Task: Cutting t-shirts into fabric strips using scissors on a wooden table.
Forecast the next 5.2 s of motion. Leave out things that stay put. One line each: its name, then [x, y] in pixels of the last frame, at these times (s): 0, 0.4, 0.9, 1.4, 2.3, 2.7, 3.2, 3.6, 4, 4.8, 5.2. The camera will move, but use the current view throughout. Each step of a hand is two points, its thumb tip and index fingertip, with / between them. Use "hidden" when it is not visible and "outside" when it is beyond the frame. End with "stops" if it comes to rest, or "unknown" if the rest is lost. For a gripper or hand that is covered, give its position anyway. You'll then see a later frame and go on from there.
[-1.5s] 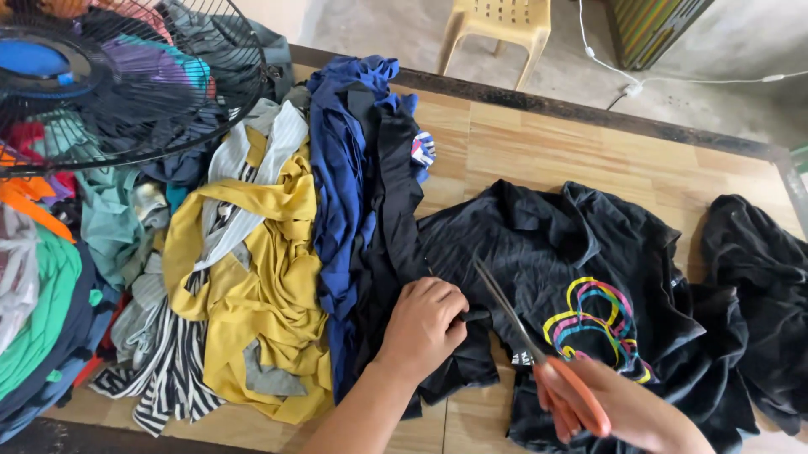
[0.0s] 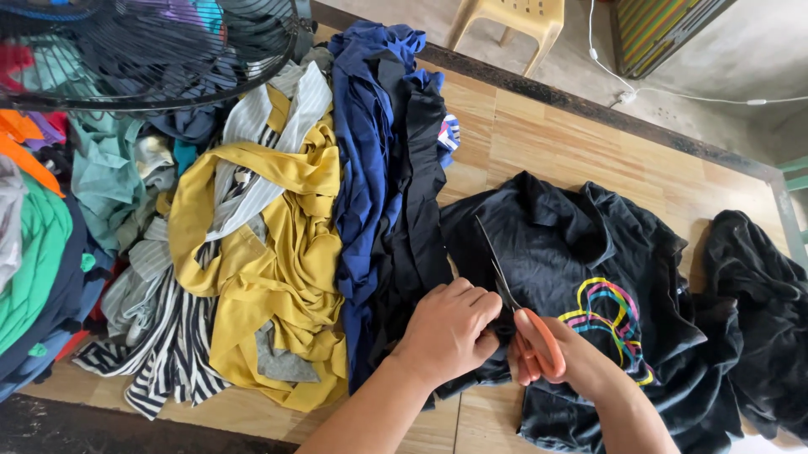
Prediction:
orange-handled scissors: [516, 309] [511, 294] [511, 279] [515, 263] [534, 287] [528, 282] [525, 278] [537, 262] [638, 235] [613, 228] [741, 241]
black t-shirt with colorful print: [593, 303] [593, 300] [594, 302] [594, 303] [604, 315] [606, 310] [608, 310] [609, 314] [634, 314] [634, 314] [596, 277]
black fabric strip with white lettering: [480, 340] [481, 330] [484, 315] [496, 315] [503, 305] [503, 301] [503, 304] [512, 312] [464, 232] [419, 230] [419, 230]
left hand: [487, 331]/[484, 319] [489, 334]/[488, 319] [493, 337]/[490, 324] [506, 337]/[502, 316] [476, 220]/[490, 219] [481, 214]/[503, 222] [487, 216]/[504, 225] [503, 228]/[515, 230] [438, 125]/[428, 134] [488, 215]/[467, 178] [538, 122]/[517, 105]
right hand: [522, 312]/[521, 357] [517, 295]/[513, 338] [520, 278]/[515, 314] [522, 273]/[507, 303] [562, 312]/[503, 323] [559, 305]/[499, 314] [541, 300]/[508, 316] [544, 283]/[516, 297] [608, 239]/[590, 247] [598, 235]/[584, 239] [721, 250]/[675, 241]

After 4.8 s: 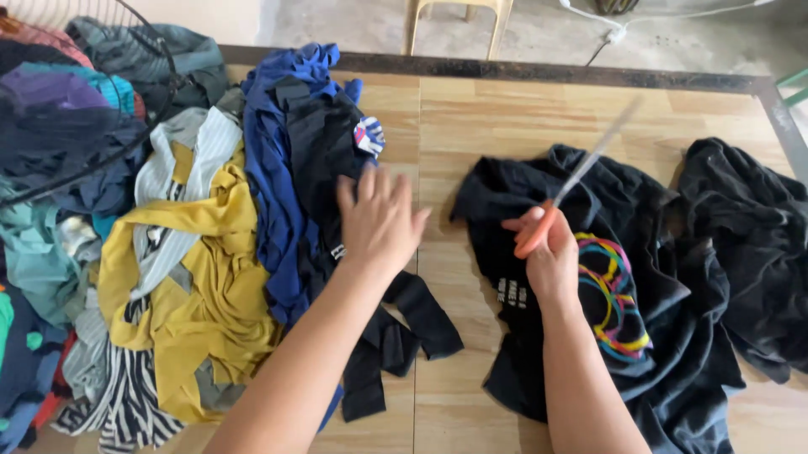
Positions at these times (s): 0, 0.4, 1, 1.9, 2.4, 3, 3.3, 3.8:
orange-handled scissors: [558, 199] [665, 198] [636, 248] [523, 319] [602, 216] [590, 177] [549, 226] [554, 347]
black t-shirt with colorful print: [603, 284] [548, 256] [551, 246] [533, 241] [532, 210] [530, 164] stops
left hand: [419, 213]/[390, 180] [455, 103]/[432, 89] [528, 212]/[495, 160] [452, 324]/[455, 289] [500, 244]/[478, 193] [472, 217]/[468, 200] [461, 270]/[464, 267] [467, 266]/[465, 264]
right hand: [541, 210]/[531, 216] [638, 215]/[601, 209] [597, 261]/[592, 259] [514, 349]/[495, 359] [569, 234]/[583, 235] [551, 194]/[567, 196] [536, 237]/[527, 244] [558, 354]/[553, 380]

